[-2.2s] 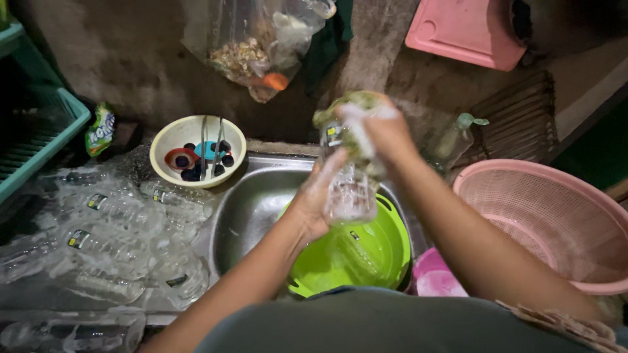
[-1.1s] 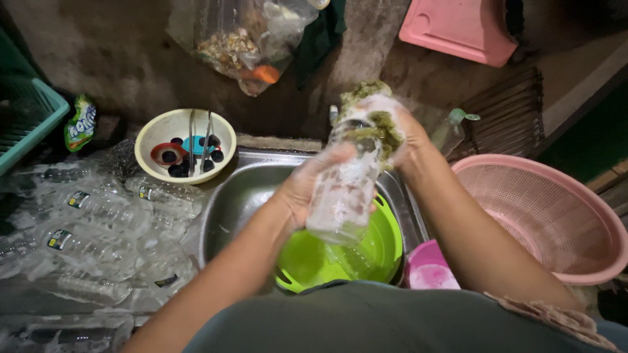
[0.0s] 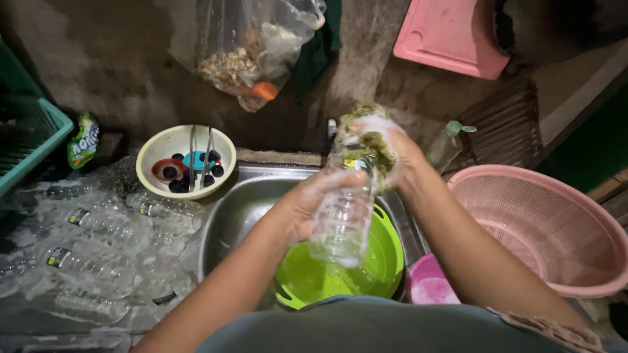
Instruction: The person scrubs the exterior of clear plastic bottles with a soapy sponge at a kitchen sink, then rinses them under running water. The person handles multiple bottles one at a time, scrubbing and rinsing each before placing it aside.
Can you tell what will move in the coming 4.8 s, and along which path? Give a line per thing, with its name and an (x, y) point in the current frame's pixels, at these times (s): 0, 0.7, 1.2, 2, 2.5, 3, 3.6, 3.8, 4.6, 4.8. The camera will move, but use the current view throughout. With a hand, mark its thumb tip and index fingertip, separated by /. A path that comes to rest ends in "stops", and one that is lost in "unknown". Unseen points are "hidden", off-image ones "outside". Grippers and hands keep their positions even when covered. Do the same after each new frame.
green soapy scrubbing sponge: (371, 142) (307, 167) (314, 170) (307, 174) (311, 172) (316, 171) (327, 165) (329, 151) (361, 178) (365, 179)
clear plastic bottle: (344, 206) (301, 189) (304, 190) (297, 178) (300, 176) (303, 176) (313, 176) (330, 183) (338, 201) (341, 200)
left hand: (359, 175)/(362, 177) (292, 146)/(316, 148) (308, 152)/(322, 150) (290, 147)/(306, 153) (295, 148)/(309, 153) (299, 151)/(313, 156) (310, 152)/(322, 156) (325, 168)/(317, 158) (352, 222)/(322, 172) (350, 207)/(355, 197)
right hand: (357, 126)/(350, 130) (299, 169)/(305, 140) (305, 182)/(315, 147) (314, 203)/(324, 177) (322, 192)/(331, 170) (323, 189)/(333, 166) (332, 171)/(335, 153) (331, 159)/(333, 142) (346, 142)/(341, 144) (349, 136)/(342, 139)

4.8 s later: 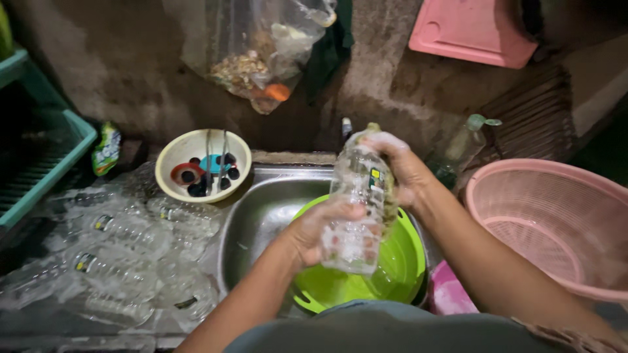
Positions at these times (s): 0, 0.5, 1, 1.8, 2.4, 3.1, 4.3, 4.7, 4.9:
green soapy scrubbing sponge: (383, 186) (376, 196) (397, 187) (448, 185) (406, 195) (392, 183) (384, 197) (396, 170) (389, 200)
clear plastic bottle: (357, 209) (349, 221) (368, 199) (419, 215) (379, 217) (361, 196) (360, 197) (363, 213) (358, 198)
left hand: (367, 217)/(372, 205) (365, 236)/(351, 203) (380, 229)/(344, 187) (446, 232)/(405, 197) (406, 240)/(380, 204) (379, 220)/(348, 185) (371, 231)/(341, 188) (376, 215)/(385, 206) (373, 232)/(346, 194)
right hand: (365, 142)/(357, 145) (356, 153)/(354, 154) (377, 144)/(374, 145) (428, 148)/(429, 147) (391, 146)/(389, 151) (375, 139)/(373, 141) (375, 143)/(374, 148) (386, 141)/(376, 146) (379, 145)/(378, 148)

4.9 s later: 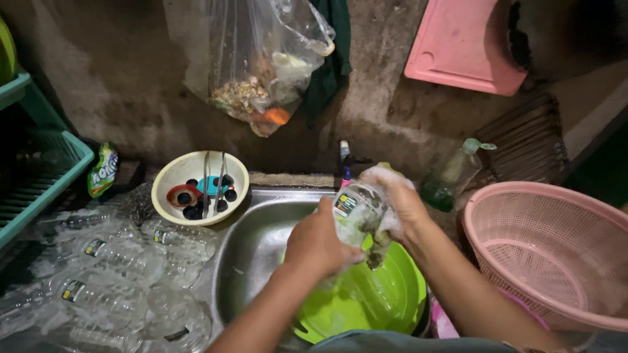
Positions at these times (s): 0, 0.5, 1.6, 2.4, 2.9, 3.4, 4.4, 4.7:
green soapy scrubbing sponge: (382, 226) (393, 207) (381, 227) (383, 213) (375, 223) (333, 220) (264, 236) (214, 256)
clear plastic bottle: (351, 224) (354, 243) (344, 242) (346, 250) (343, 239) (309, 226) (256, 268) (223, 278)
clear plastic bottle with dark label: (177, 317) (177, 317) (177, 317) (177, 317) (177, 317) (177, 317) (170, 303) (166, 322)
left hand: (367, 258)/(339, 219) (373, 249)/(374, 231) (369, 246)/(363, 222) (369, 245)/(369, 227) (367, 244)/(334, 206) (307, 196)/(310, 200) (190, 300)/(190, 282) (145, 323)/(149, 309)
right hand: (370, 171)/(370, 174) (376, 173)/(364, 176) (371, 178)/(363, 181) (373, 180)/(360, 183) (360, 179)/(353, 182) (313, 210)/(309, 197) (245, 253)/(250, 230) (202, 274)/(205, 238)

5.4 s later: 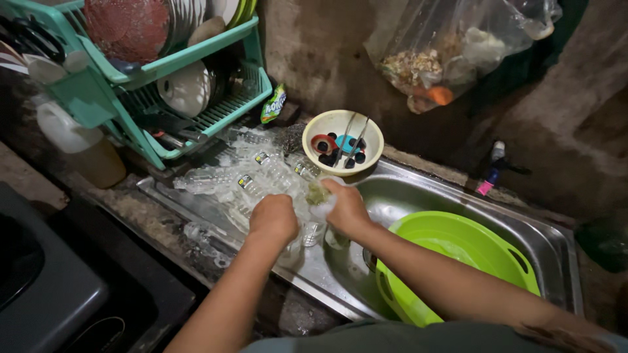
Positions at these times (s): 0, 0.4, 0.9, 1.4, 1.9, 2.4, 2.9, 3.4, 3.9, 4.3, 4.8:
green soapy scrubbing sponge: (319, 198) (324, 197) (344, 207) (409, 241) (546, 323) (575, 337) (552, 319) (554, 317) (533, 289) (553, 260) (566, 241)
clear plastic bottle: (492, 328) (492, 328) (492, 328) (492, 328) (492, 328) (492, 328) (503, 332) (493, 321) (509, 272) (533, 266) (535, 258)
left hand: (286, 218)/(287, 211) (287, 218)/(288, 209) (300, 216)/(299, 205) (407, 232)/(397, 223) (530, 301)/(522, 293) (518, 311)/(504, 301) (534, 320)/(491, 278) (506, 290)/(474, 283) (525, 260)/(513, 254) (551, 238)/(515, 225) (547, 218)/(574, 245)
right hand: (314, 207)/(318, 185) (323, 202)/(321, 178) (335, 196)/(336, 180) (414, 210)/(409, 208) (566, 292)/(556, 293) (597, 309)/(578, 311) (577, 288)/(562, 294) (574, 282)/(552, 287) (539, 246)/(539, 235) (558, 227)/(544, 226) (571, 203)/(561, 192)

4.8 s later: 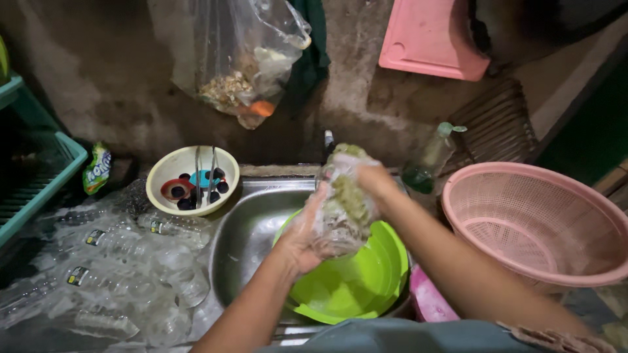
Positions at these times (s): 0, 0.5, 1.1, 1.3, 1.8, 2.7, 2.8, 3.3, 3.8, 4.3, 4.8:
green soapy scrubbing sponge: (350, 191) (364, 178) (358, 171) (353, 182) (320, 210) (296, 193) (300, 194) (291, 201) (292, 203) (294, 203) (298, 203)
clear plastic bottle: (336, 214) (305, 203) (291, 176) (302, 208) (306, 208) (290, 205) (289, 205) (283, 199) (278, 200) (277, 204) (280, 209)
left hand: (322, 182)/(350, 193) (330, 186)/(352, 199) (332, 195)/(355, 197) (349, 204)/(349, 195) (290, 183)/(308, 192) (275, 184)/(289, 183) (275, 183)/(290, 182) (268, 179)/(287, 176) (272, 183)/(290, 186) (276, 183)/(291, 183) (279, 187)/(293, 190)
right hand: (339, 164)/(333, 158) (345, 155)/(341, 158) (341, 154)/(333, 159) (336, 161)/(330, 162) (309, 184)/(299, 182) (295, 232)/(298, 172) (298, 231)/(303, 173) (298, 234)/(293, 201) (299, 236)/(299, 210) (301, 233)/(304, 207) (304, 222)/(303, 203)

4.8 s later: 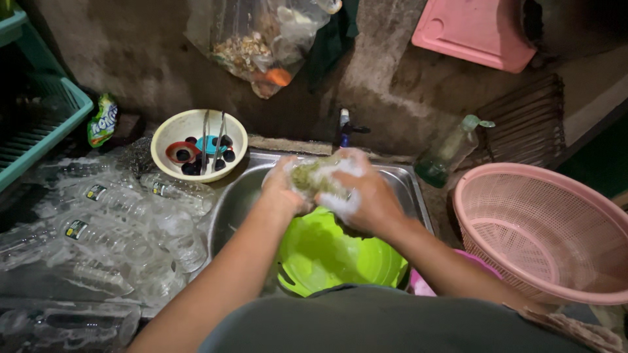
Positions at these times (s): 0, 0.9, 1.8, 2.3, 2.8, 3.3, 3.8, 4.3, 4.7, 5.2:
green soapy scrubbing sponge: (317, 177) (377, 199) (374, 172) (372, 181) (368, 194) (369, 193) (379, 180) (387, 195) (415, 211) (499, 271)
clear plastic bottle: (304, 183) (347, 212) (338, 210) (341, 216) (334, 213) (327, 222) (342, 218) (340, 227) (372, 216) (419, 236)
left hand: (294, 158)/(309, 163) (352, 235)/(341, 178) (349, 202)/(355, 200) (362, 211)/(363, 200) (344, 183)/(353, 193) (350, 205)/(351, 192) (359, 181)/(368, 186) (364, 201)/(363, 184) (379, 188)/(367, 172) (429, 209)/(414, 194)
right hand: (321, 198)/(322, 178) (356, 163)/(358, 166) (357, 151)/(354, 149) (354, 155)/(352, 152) (349, 127)/(338, 139) (344, 149)/(348, 160) (353, 155)/(346, 158) (362, 156)/(366, 157) (389, 165)/(389, 167) (453, 229)/(455, 237)

